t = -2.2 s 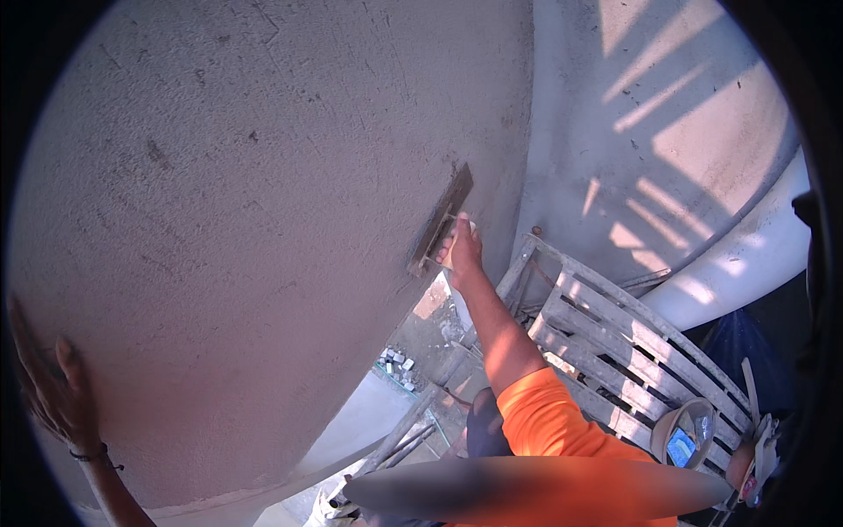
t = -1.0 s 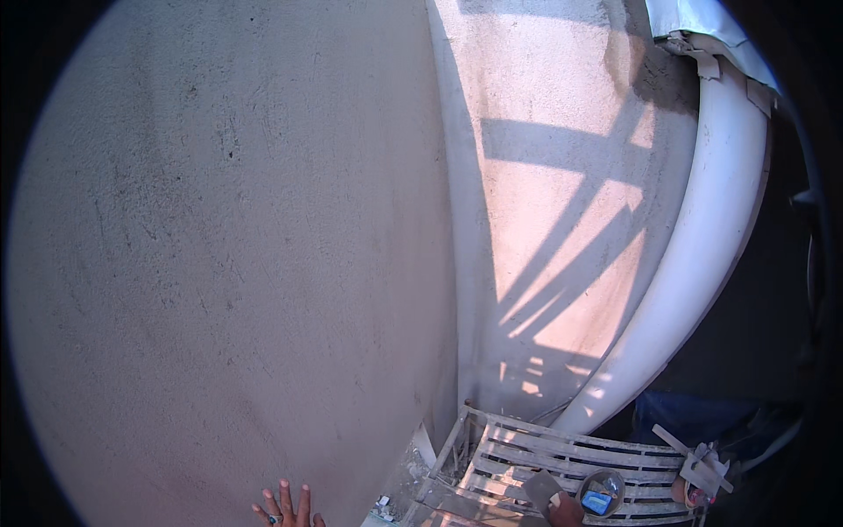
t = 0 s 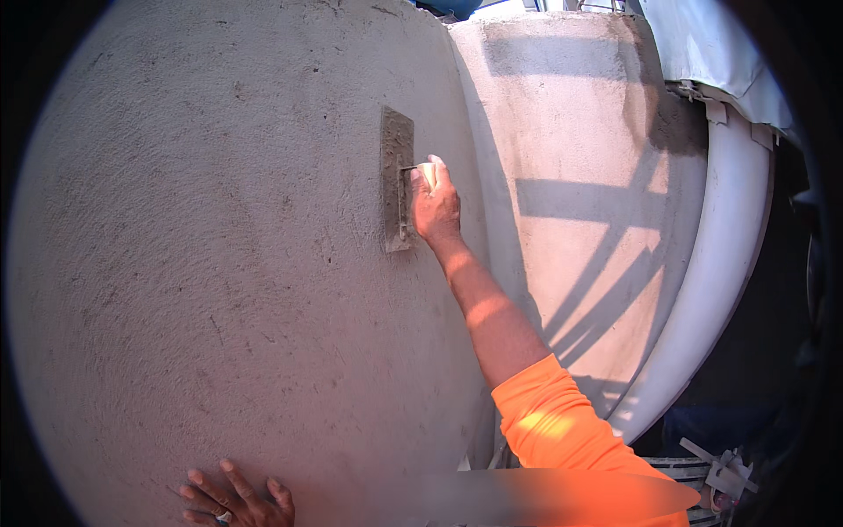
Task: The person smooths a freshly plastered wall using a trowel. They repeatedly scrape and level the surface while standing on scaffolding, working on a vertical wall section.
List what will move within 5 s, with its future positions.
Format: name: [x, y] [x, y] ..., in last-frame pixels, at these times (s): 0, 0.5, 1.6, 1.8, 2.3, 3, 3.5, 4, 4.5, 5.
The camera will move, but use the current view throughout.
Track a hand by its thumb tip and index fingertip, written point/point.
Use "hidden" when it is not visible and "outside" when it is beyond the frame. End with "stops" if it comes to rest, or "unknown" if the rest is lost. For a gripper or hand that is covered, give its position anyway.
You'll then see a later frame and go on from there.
steel plastering trowel with wooden handle: [399, 179] [343, 52] [393, 47] [422, 48] [430, 57] [475, 247] [398, 112] [472, 216] [450, 134] [431, 242]
left hand: [259, 484]/[225, 467] [271, 480]/[223, 465] [246, 380]/[199, 334] [274, 285]/[229, 235] [286, 277]/[249, 224] [273, 286]/[251, 236] [282, 279]/[259, 226] [277, 281]/[260, 230] [275, 284]/[259, 232] [268, 286]/[261, 230]
right hand: [414, 166]/[432, 154] [360, 32]/[379, 22] [408, 36]/[417, 25] [435, 34]/[441, 36] [445, 48]/[452, 43] [485, 242]/[485, 250] [415, 116]/[422, 110] [479, 209]/[484, 218] [464, 131]/[466, 141] [445, 254]/[448, 256]

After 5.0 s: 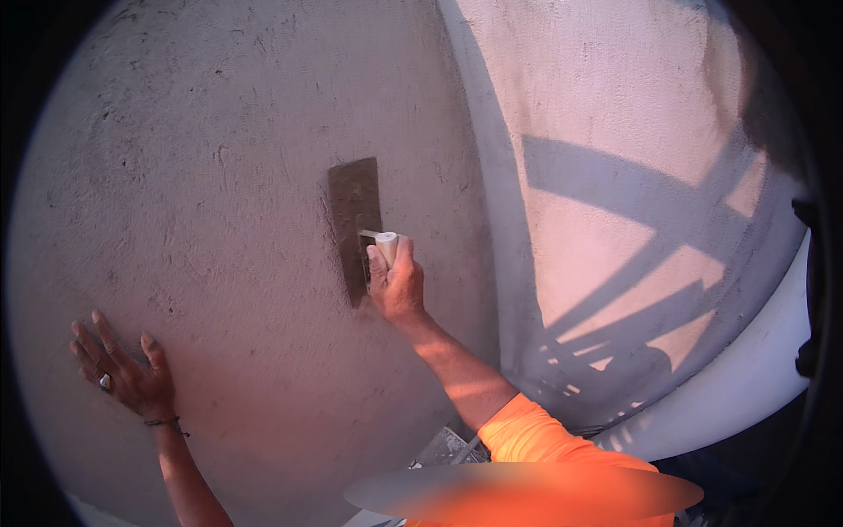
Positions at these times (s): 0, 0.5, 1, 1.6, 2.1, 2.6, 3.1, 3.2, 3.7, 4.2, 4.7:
steel plastering trowel with wooden handle: [360, 232] [428, 231] [375, 176] [345, 194] [361, 184] [194, 308] [155, 203] [200, 150] [74, 256] [90, 185] [93, 177]
left hand: [138, 333]/[99, 314] [168, 406]/[126, 385] [168, 407]/[129, 389] [183, 409]/[145, 395] unknown
right hand: [372, 253]/[388, 249] [432, 226]/[445, 235] [387, 177]/[402, 190] [370, 196]/[391, 191] [379, 184]/[402, 176] [222, 333]/[233, 306] [178, 211]/[193, 186] [211, 152]/[237, 134] [89, 256]/[100, 228] [94, 187]/[115, 158] [88, 173]/[111, 138]

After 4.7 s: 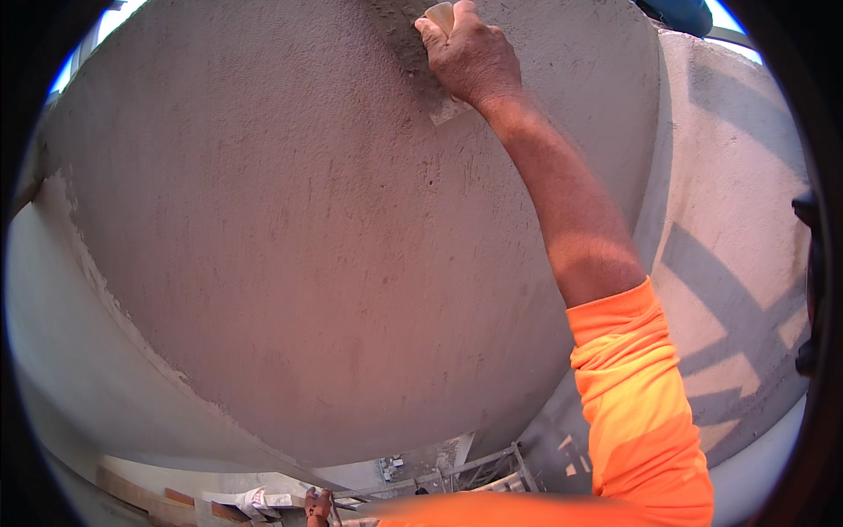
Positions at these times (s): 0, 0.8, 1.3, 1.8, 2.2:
steel plastering trowel with wooden handle: [416, 40] [382, 91] [359, 323] [499, 293] [509, 216]
left hand: [327, 490]/[313, 487] [320, 469]/[307, 465] [305, 510]/[297, 507] [204, 415]/[190, 402] [347, 237]/[337, 185]
right hand: [424, 33]/[452, 28] [389, 78]/[406, 56] [371, 347]/[380, 331] [497, 303]/[506, 310] [519, 231]/[532, 239]

